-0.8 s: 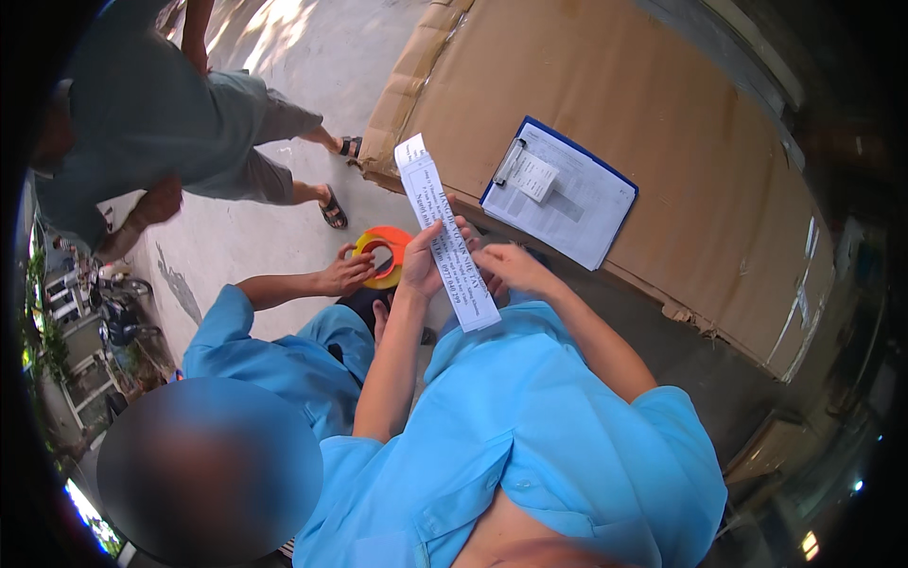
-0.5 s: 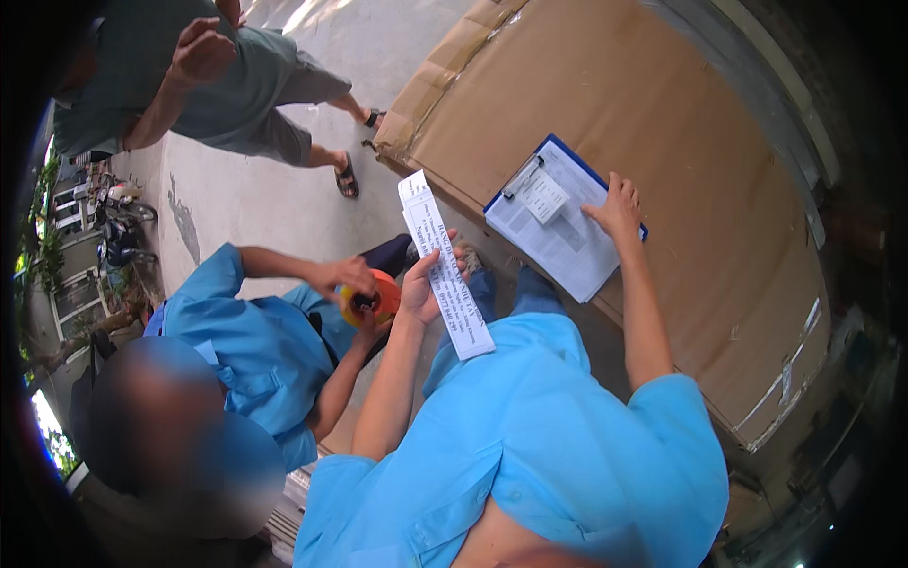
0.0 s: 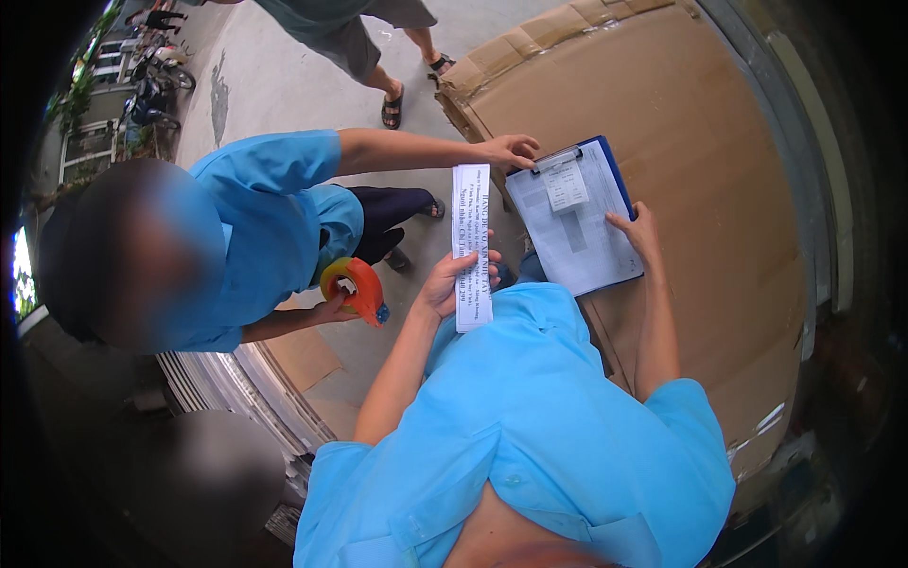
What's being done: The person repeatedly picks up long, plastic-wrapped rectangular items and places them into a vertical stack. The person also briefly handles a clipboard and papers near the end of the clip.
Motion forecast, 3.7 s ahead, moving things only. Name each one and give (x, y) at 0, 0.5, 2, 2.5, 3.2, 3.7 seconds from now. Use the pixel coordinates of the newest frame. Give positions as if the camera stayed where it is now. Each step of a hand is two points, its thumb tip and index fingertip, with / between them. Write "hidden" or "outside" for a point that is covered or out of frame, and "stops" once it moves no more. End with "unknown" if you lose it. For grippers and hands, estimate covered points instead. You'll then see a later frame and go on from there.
white printed paper label strips: (472, 247) (441, 262) (382, 324) hidden hidden hidden
blue clipboard with papers: (575, 217) (534, 201) (356, 329) (356, 329) hidden hidden
left hand: (475, 255)/(489, 234) (439, 262)/(455, 238) (376, 318)/(380, 314) (376, 386)/(377, 399) (387, 271)/(394, 274) (401, 180)/(402, 186)
right hand: (608, 218)/(625, 213) (566, 192)/(565, 179) (537, 222)/(541, 223) (544, 197)/(547, 200) (547, 203)/(547, 206) (531, 338)/(526, 338)

